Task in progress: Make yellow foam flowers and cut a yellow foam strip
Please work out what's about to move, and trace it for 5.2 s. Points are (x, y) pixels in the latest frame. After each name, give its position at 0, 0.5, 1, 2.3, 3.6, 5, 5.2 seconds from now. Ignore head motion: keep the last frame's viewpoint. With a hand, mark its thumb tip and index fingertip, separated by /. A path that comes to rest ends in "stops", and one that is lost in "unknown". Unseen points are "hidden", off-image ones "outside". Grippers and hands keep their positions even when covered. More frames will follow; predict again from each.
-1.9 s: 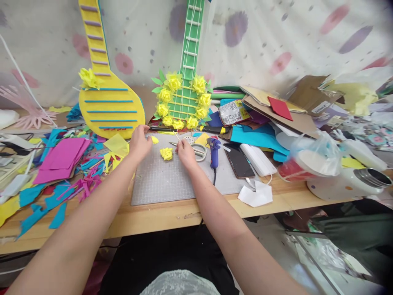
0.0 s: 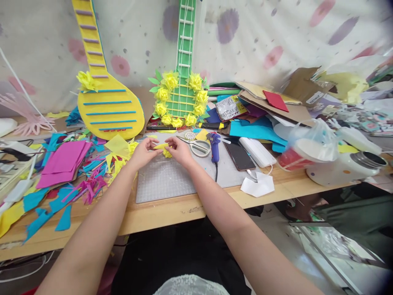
purple hot glue gun: (215, 144) (215, 144) (215, 144) (215, 144) (217, 142) (193, 126) (190, 133)
yellow foam petal: (161, 147) (175, 137) (174, 137) (162, 155) (156, 154) (153, 154) (153, 154)
left hand: (163, 149)/(157, 142) (151, 137)/(156, 133) (153, 135)/(155, 134) (166, 160)/(163, 157) (154, 151)/(154, 151) (149, 148)/(150, 150) (147, 144)/(148, 146)
right hand: (166, 148)/(165, 142) (177, 139)/(179, 136) (177, 139)/(179, 136) (166, 160)/(165, 154) (208, 144)/(213, 147) (187, 129)/(188, 132) (184, 135)/(185, 142)

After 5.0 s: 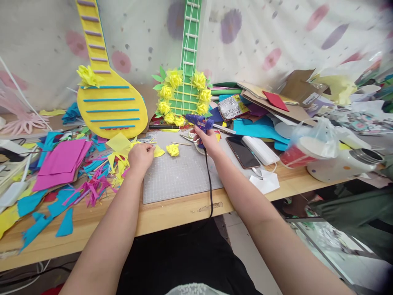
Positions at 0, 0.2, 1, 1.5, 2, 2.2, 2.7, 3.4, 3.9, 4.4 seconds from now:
purple hot glue gun: (201, 124) (199, 130) (189, 141) (189, 141) (188, 141) (188, 141) (199, 132) (212, 128) stops
yellow foam petal: hidden (153, 143) (163, 146) (163, 146) (163, 146) (164, 146) (166, 147) (170, 147) (172, 146) hidden
left hand: (154, 147)/(154, 149) (152, 143)/(153, 145) (164, 146)/(162, 147) (165, 146)/(162, 147) (166, 147)/(164, 148) (167, 148)/(164, 148) (166, 148)/(166, 147) (173, 144)/(177, 144) (171, 146)/(176, 143) (175, 142)/(175, 138)
right hand: (195, 127)/(194, 130) (192, 133)/(192, 140) (184, 146)/(187, 148) (183, 148)/(186, 148) (183, 148)/(187, 150) (182, 148)/(186, 149) (193, 132)/(194, 141) (209, 120)/(205, 133) stops

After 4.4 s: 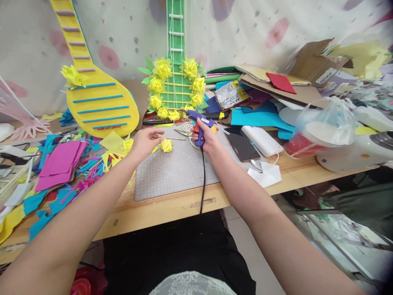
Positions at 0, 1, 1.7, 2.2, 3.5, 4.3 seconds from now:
purple hot glue gun: (201, 121) (202, 121) (201, 120) (200, 122) (195, 123) (179, 136)
left hand: (164, 139)/(164, 133) (165, 143)/(165, 130) (165, 141)/(161, 132) (161, 140)/(156, 133) (146, 144)/(146, 146) (154, 145)/(151, 147)
right hand: (198, 114)/(196, 127) (196, 115)/(196, 126) (196, 115)/(196, 126) (195, 115)/(195, 127) (188, 122)/(189, 130) (173, 142)/(178, 145)

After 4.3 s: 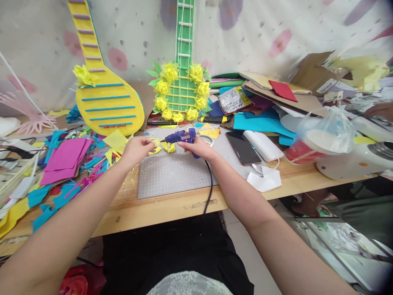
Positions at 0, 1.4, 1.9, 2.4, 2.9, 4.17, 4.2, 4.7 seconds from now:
purple hot glue gun: (183, 137) (187, 131) (196, 125) (198, 124) stops
yellow foam petal: (157, 143) (160, 142) (163, 141) (165, 141) (165, 140) hidden hidden hidden
left hand: (159, 145)/(155, 146) (162, 144)/(159, 146) (163, 144)/(161, 142) (166, 144)/(165, 142) (165, 139)/(161, 137) (168, 146)/(171, 148) stops
right hand: (177, 143)/(182, 146) (181, 136)/(187, 142) (189, 126)/(191, 135) (193, 123)/(194, 134) stops

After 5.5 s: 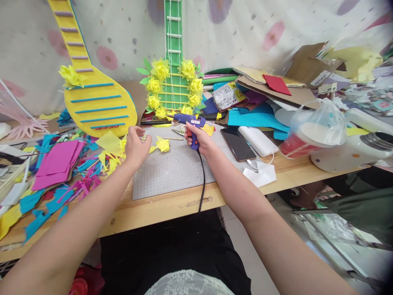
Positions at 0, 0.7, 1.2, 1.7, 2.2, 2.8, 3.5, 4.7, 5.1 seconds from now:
purple hot glue gun: (192, 122) (192, 122) (191, 122) (191, 123) (190, 123) (191, 122) (190, 123) (177, 134) (177, 134)
left hand: (148, 137)/(143, 131) (165, 145)/(155, 136) (162, 138)/(154, 137) unknown
right hand: (186, 121)/(187, 132) (186, 121)/(187, 131) (185, 122)/(187, 132) (185, 122)/(187, 133) (184, 124)/(186, 133) (185, 122)/(187, 132) (184, 124)/(186, 134) (171, 141)/(178, 145) (171, 140)/(179, 146)

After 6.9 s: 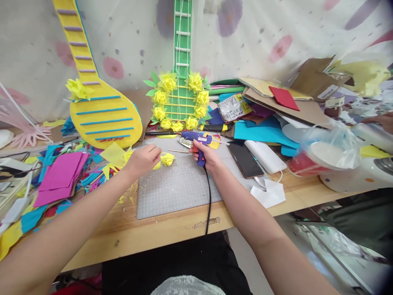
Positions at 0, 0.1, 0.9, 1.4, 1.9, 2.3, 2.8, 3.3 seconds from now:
left hand: (157, 153)/(159, 155) (158, 154)/(159, 155) (159, 156)/(158, 161) (155, 164)/(168, 153) (156, 165)/(168, 153) (155, 163)/(167, 150) (159, 164)/(165, 144) (174, 165)/(164, 146)

